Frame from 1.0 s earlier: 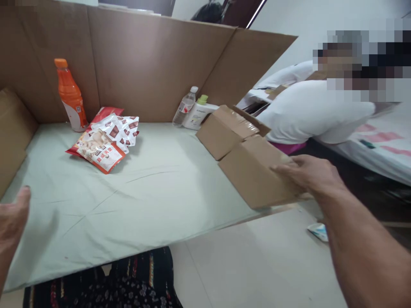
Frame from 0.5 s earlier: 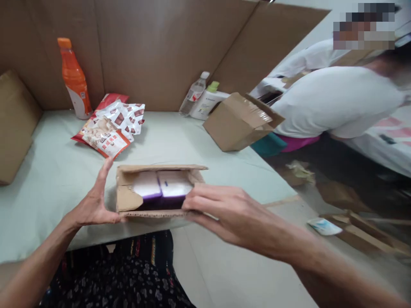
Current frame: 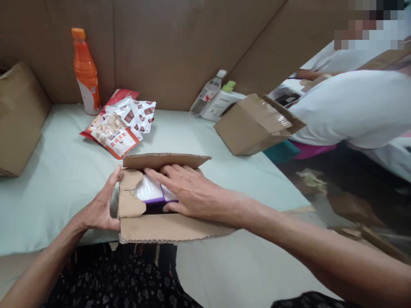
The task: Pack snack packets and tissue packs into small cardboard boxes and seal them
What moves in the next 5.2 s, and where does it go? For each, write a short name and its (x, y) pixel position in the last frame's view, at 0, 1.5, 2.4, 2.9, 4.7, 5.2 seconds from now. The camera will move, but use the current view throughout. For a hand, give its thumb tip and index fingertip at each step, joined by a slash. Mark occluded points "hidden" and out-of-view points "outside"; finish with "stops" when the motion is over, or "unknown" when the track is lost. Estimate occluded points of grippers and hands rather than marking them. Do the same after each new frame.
small cardboard box with clear tape: (168, 198) hidden (49, 107) stops
small cardboard box with creased flap: (257, 125) (257, 125) (257, 125) (254, 125) (201, 216) (143, 209)
purple tissue pack: (150, 192) (173, 150) (160, 135) stops
purple tissue pack: (171, 193) (167, 126) (166, 115) stops
colourful clear snack bag: hidden hidden hidden hidden (189, 216) (281, 78)
right hand: (165, 204)/(146, 174) (163, 132)/(168, 124) (223, 120)/(239, 108) (258, 119)/(256, 122) (225, 210)/(209, 216) (324, 81)/(324, 80)

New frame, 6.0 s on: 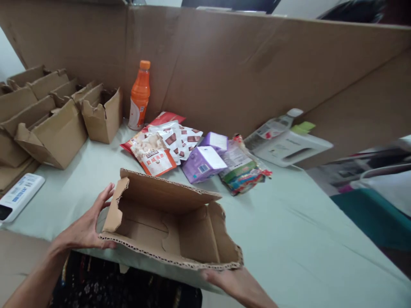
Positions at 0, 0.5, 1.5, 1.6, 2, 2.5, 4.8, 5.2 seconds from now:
small cardboard box with creased flap: (172, 222) (157, 187) (160, 191) (161, 192) (158, 197) (171, 206) (176, 191) (171, 198)
purple tissue pack: (204, 163) (204, 163) (212, 166) (236, 168) (239, 169) (160, 183) (149, 184) (149, 184)
purple tissue pack: (215, 143) (215, 143) (215, 143) (215, 143) (215, 143) (215, 143) (377, 110) (199, 180)
left hand: (115, 249)/(112, 184) (129, 210)/(125, 188) (124, 210)/(125, 190) (125, 211)/(125, 187) (114, 213)/(102, 174) (138, 199)/(140, 190) (137, 201)/(132, 203) (134, 202)/(125, 203)
right hand: (196, 265)/(194, 225) (174, 226)/(175, 213) (212, 166)/(222, 157) (251, 171)/(248, 162) (242, 194)/(252, 156) (173, 195)/(172, 187) (308, 150)/(360, 97) (214, 191)/(199, 165)

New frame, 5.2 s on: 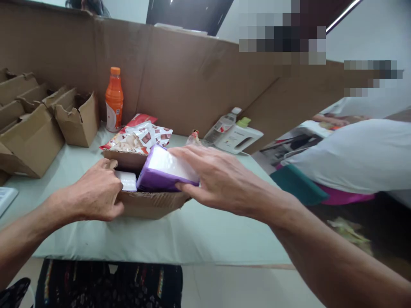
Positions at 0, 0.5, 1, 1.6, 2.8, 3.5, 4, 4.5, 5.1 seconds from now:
small cardboard box with creased flap: (148, 190) (143, 185) (146, 184) (141, 188) (140, 186) (136, 188) (250, 220) (269, 161) (266, 150)
purple tissue pack: (167, 170) (147, 173) (154, 182) (150, 188) hidden hidden hidden hidden hidden
left hand: (115, 200)/(106, 202) (115, 199)/(108, 203) (117, 198)/(117, 199) (108, 212)/(127, 215) (111, 183)/(114, 171) (108, 184)/(116, 179) (165, 201)/(174, 192) (165, 197)/(171, 192) (165, 202)/(171, 195)
right hand: (178, 178)/(166, 158) (166, 178)/(152, 172) (163, 171)/(151, 174) (171, 190)/(162, 188) (172, 193)/(158, 171) (154, 217)/(136, 180) (270, 237)/(265, 204) (270, 158)/(283, 156) (276, 143)/(282, 140)

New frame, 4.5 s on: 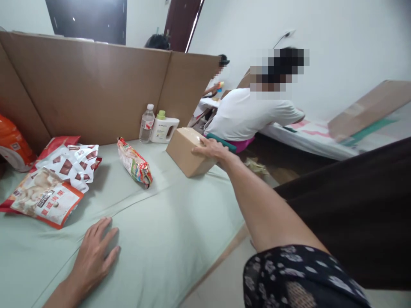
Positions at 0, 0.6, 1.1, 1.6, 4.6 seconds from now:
small cardboard box with clear tape: outside outside outside outside (104, 257)
small cardboard box with creased flap: (191, 151) (183, 147) (184, 155) stops
colourful clear snack bag: (134, 163) (134, 163) (130, 167) (115, 173) (104, 194)
left hand: (114, 243)/(119, 231) (116, 250)/(121, 235) (120, 251)/(122, 238) (60, 244)/(64, 226) outside/(11, 266)
right hand: (190, 149)/(198, 144) (185, 140)/(189, 134) (130, 174)/(135, 165) (118, 192)/(126, 174) (111, 206)/(115, 188)

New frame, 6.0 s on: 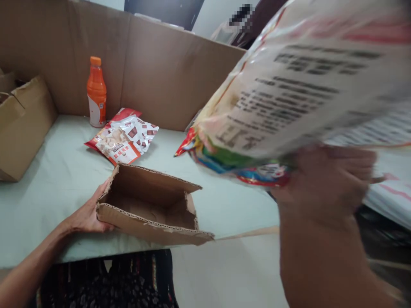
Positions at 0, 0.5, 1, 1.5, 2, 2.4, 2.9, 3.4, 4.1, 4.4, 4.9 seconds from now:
small cardboard box with clear tape: hidden (160, 216) (158, 213) (157, 210) (159, 209) (153, 213) (152, 209) (153, 207) (152, 208) (147, 206) (249, 198)
colourful clear snack bag: (289, 94) (186, 191) (132, 206) (157, 209) (157, 209) (157, 209) (157, 209) (157, 209) hidden hidden hidden
right hand: (265, 144)/(246, 138) (225, 197)/(183, 184) (156, 208)/(142, 211) (167, 194)/(150, 182) (224, 203)/(202, 195) (205, 220)/(191, 217) (191, 218)/(177, 213) (208, 200)/(196, 196) (175, 253)/(159, 212) (173, 241)/(154, 211) (272, 211)/(267, 196)

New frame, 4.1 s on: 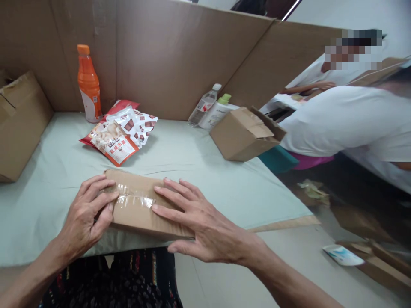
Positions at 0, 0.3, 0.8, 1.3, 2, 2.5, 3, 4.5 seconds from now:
small cardboard box with clear tape: (146, 205) (140, 203) (259, 189) (274, 170) (264, 172) (256, 174) stops
open cardboard box with torn flaps: (19, 133) (19, 133) (19, 133) (19, 133) (19, 133) outside (34, 193) (114, 184)
left hand: (109, 201)/(121, 196) (106, 202)/(117, 196) (114, 195)/(113, 182) (115, 193)/(117, 186) (118, 203)/(121, 193) outside (30, 222)/(45, 216) (98, 222)/(84, 172)
right hand: (168, 253)/(151, 210) (167, 240)/(147, 209) (284, 204)/(279, 188) (302, 175)/(304, 164) unknown

